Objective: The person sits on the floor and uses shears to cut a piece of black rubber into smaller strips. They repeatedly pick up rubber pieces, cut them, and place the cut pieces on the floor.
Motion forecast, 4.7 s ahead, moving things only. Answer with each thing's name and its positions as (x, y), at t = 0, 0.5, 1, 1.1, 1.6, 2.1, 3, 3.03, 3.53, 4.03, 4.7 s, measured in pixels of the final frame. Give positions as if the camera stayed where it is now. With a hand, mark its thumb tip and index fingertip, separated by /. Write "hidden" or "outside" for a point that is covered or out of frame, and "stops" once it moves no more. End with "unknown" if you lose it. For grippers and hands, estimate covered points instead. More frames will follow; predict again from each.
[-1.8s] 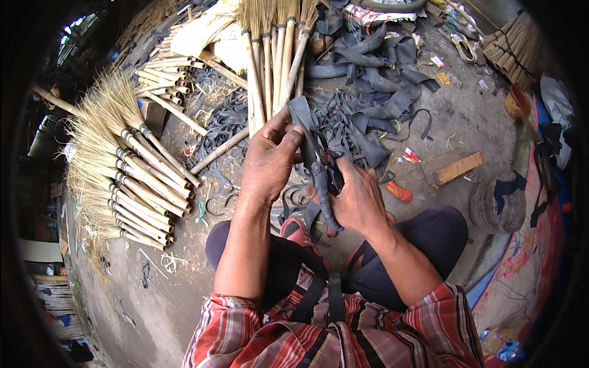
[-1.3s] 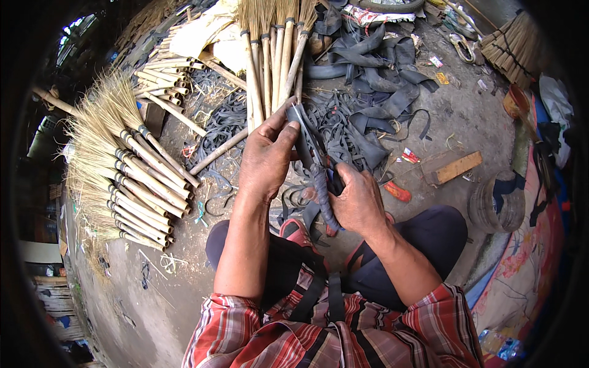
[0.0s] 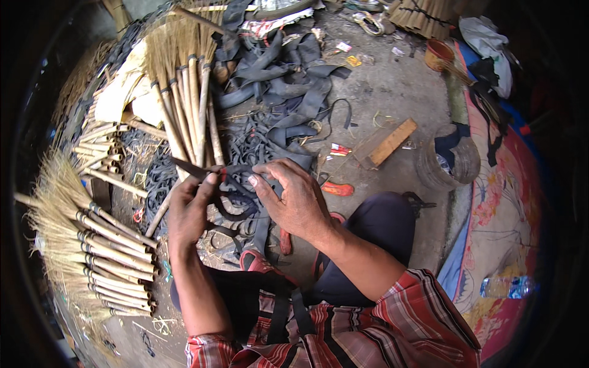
shears with wrapped handles: (217, 174) (215, 221) (272, 163) (271, 163) (302, 140) (400, 105) (256, 187) (256, 188) (259, 200) (254, 198) (250, 197)
narrow black rubber strip: (237, 175) (241, 180) (245, 186) (247, 184) (267, 182) (277, 182) (183, 161) (184, 160) (189, 153) (214, 154) (214, 158)
left hand: (213, 178)/(221, 174) (202, 219)/(212, 204) (228, 177)/(233, 160) (233, 178)/(238, 162) (254, 188)/(258, 189) (204, 223)/(214, 224) (176, 166)/(177, 154) (177, 165)/(178, 153) (192, 167)/(184, 154) (220, 175)/(204, 154) (222, 177)/(204, 155)
right hand: (256, 183)/(262, 173) (237, 254)/(222, 253) (240, 201)/(244, 189) (242, 200)/(246, 186) (274, 166)/(282, 151) (363, 117)/(370, 108) (253, 218)/(259, 211) (253, 219)/(259, 212) (264, 238)/(261, 215) (259, 229)/(252, 215) (250, 223)/(257, 218)

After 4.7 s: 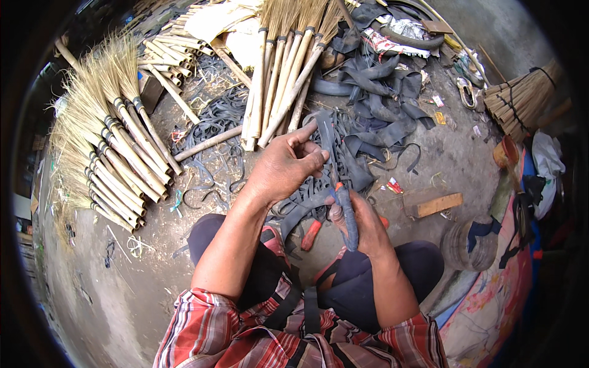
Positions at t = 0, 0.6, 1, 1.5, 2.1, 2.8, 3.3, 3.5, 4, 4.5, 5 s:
shears with wrapped handles: (339, 186) (336, 186) (331, 188) (330, 189) (328, 188) (322, 189) (324, 189) (324, 186) stops
narrow black rubber strip: (325, 133) (322, 139) (317, 134) (316, 132) (315, 135) (310, 131) (311, 131) (314, 133) (313, 131) (319, 135) (318, 139)
left hand: (328, 155)/(312, 123) (324, 155)/(317, 126) (319, 145)/(312, 119) (317, 137)/(313, 117) (320, 142)/(321, 123) (311, 140)/(313, 118) (313, 138)/(312, 116) (313, 144)/(315, 121) (316, 142)/(319, 122) (317, 153)/(321, 132) (319, 157)/(325, 136)
right hand: (329, 209)/(330, 207) (322, 207)/(327, 206) (319, 212)/(324, 211) (323, 215)/(326, 209) (325, 212)/(326, 208) (311, 212)/(328, 207) (310, 211)/(333, 211) (306, 211)/(334, 207) (310, 209)/(338, 213) (309, 210)/(340, 211) (306, 207)/(340, 203)

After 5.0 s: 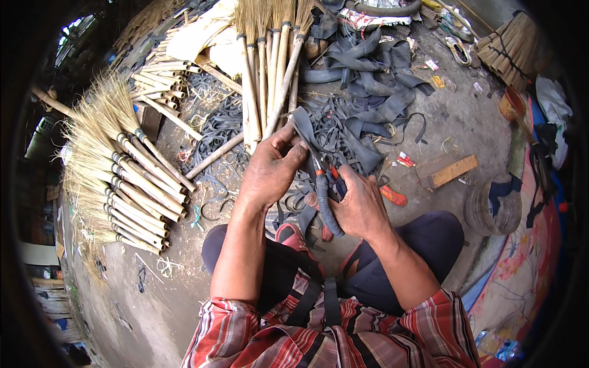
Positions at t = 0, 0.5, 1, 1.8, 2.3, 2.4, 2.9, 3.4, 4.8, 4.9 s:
shears with wrapped handles: (322, 172) (320, 173) (318, 177) (319, 173) (318, 173) (319, 171) (318, 172) (317, 174) (324, 163) (329, 159)
narrow black rubber strip: (305, 129) (293, 112) (281, 108) (302, 128) (290, 112) (298, 122) (295, 120) (293, 121) (306, 148) (306, 150)
left hand: (308, 146)/(312, 124) (301, 141)/(306, 121) (294, 137)/(303, 127) (303, 144)/(306, 123) (297, 140)/(303, 120) (302, 144)/(308, 123) (300, 140)/(305, 120) (296, 132)/(299, 113) (304, 146)/(310, 128) (303, 144)/(305, 125)
right hand: (306, 198)/(341, 188) (306, 199)/(339, 190) (305, 202)/(338, 195) (305, 197)/(340, 186) (303, 199)/(337, 186) (303, 199)/(338, 184) (302, 198)/(337, 184) (301, 200)/(337, 188) (313, 186)/(334, 188) (318, 179)/(333, 181)

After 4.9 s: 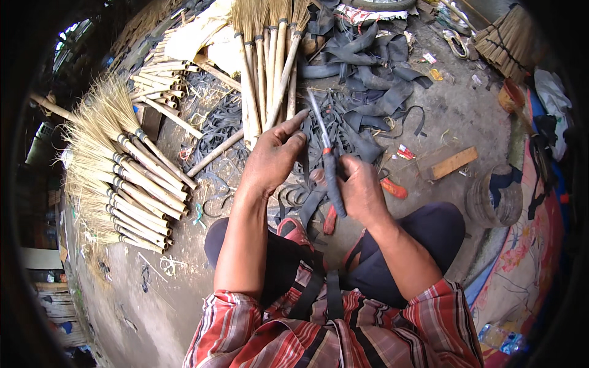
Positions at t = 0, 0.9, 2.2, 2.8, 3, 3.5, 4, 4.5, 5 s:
shears with wrapped handles: (328, 151) (383, 119) (366, 127) (369, 120) (379, 118) (434, 117) (433, 82) (425, 79) (425, 70)
curved rubber inner tube piece: hidden hidden (290, 59) (338, 113) (337, 119) (349, 143) (350, 143) (346, 142) (347, 135)
left hand: (302, 136)/(303, 118) (309, 88)/(310, 93) (309, 55)/(309, 59) (351, 136)/(349, 141) (346, 157)/(343, 162) (373, 216)/(365, 210) (358, 188)/(351, 192) (368, 183)/(357, 178) (351, 130)/(350, 132)
right hand: (317, 170)/(333, 173) (382, 129)/(389, 127) (370, 138)/(378, 124) (371, 130)/(378, 118) (380, 128)/(386, 120) (436, 135)/(435, 127) (424, 95)/(422, 101) (416, 91)/(416, 97) (413, 84)/(412, 89)

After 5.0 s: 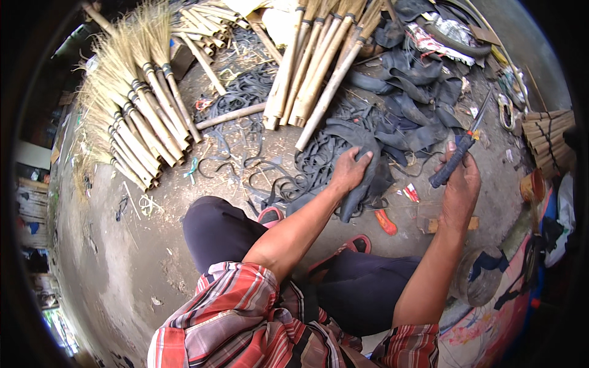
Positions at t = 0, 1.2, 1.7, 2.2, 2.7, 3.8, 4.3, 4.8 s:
shears with wrapped handles: (470, 135) (459, 126) (478, 142) (411, 129) (426, 126) (340, 171) (313, 188) (319, 183)
curved rubber inner tube piece: (364, 152) (237, 84) stops
wide flat black rubber piece: (304, 198) (304, 198) (332, 174) (353, 125) (382, 154) (280, 114) (275, 104) (290, 108)
left hand: (370, 152)/(368, 154) (326, 164)/(317, 161) (334, 176)/(328, 175) (351, 116)/(354, 125) (373, 177)/(368, 177) (294, 118)/(298, 106) (288, 116)/(287, 97) (303, 132)/(300, 109)
right hand: (452, 143)/(449, 146) (438, 141)/(435, 137) (458, 152)/(454, 151) (387, 150)/(395, 147) (394, 142)/(396, 139) (322, 192)/(326, 187) (305, 213)/(303, 199) (306, 212)/(309, 201)

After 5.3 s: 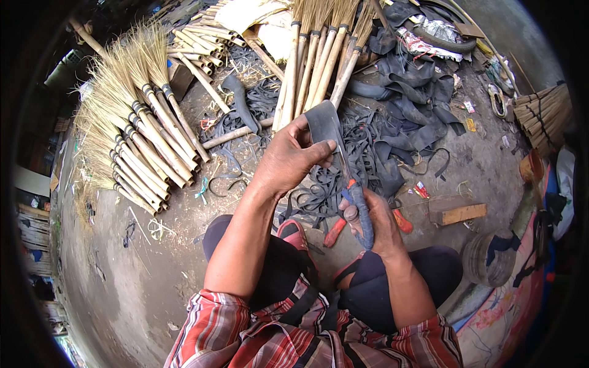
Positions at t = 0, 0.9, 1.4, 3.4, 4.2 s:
wide flat black rubber piece: (324, 125) (338, 134) (334, 138) (335, 148) (327, 146)
left hand: (337, 145)/(331, 124) (347, 153)/(345, 135) (348, 151)/(344, 126) (345, 154)/(345, 129) (333, 137)/(333, 118)
right hand: (344, 209)/(343, 207) (338, 202)/(345, 197) (337, 202)/(344, 201) (332, 205)/(356, 201) (321, 212)/(348, 206)

